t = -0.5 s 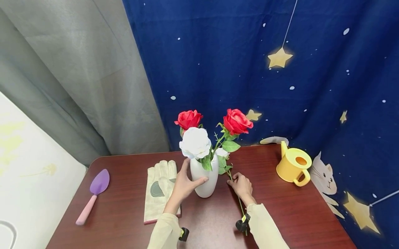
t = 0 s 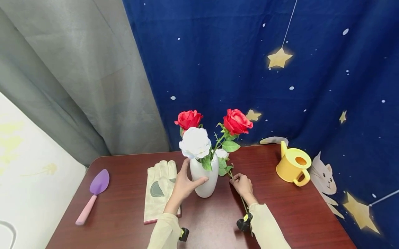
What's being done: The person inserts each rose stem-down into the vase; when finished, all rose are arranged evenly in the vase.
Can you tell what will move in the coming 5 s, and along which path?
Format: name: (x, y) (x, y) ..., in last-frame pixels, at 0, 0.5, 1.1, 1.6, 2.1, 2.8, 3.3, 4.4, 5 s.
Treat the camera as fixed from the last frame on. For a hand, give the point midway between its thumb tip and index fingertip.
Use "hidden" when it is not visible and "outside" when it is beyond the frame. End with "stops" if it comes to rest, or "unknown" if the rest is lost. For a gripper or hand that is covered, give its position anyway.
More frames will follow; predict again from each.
white rose with long stem: (230, 174) (231, 176) (233, 179) (241, 171) (254, 166) (271, 158) (274, 154) (284, 151) (284, 151)
right hand: (229, 181) (229, 182) (231, 186) (238, 179) (250, 170) (269, 158) (273, 155) (277, 150) (275, 151)

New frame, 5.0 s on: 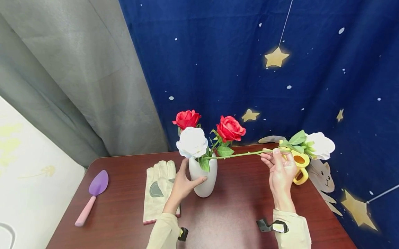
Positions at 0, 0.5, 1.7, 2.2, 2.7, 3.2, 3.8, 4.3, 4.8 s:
white rose with long stem: (282, 150) (277, 148) (264, 136) (260, 137) (242, 142) (243, 143) (242, 140) (232, 140) (227, 139)
right hand: (272, 150) (261, 149) (241, 143) (232, 146) (218, 154) (218, 154) (216, 153) (211, 155) (207, 154)

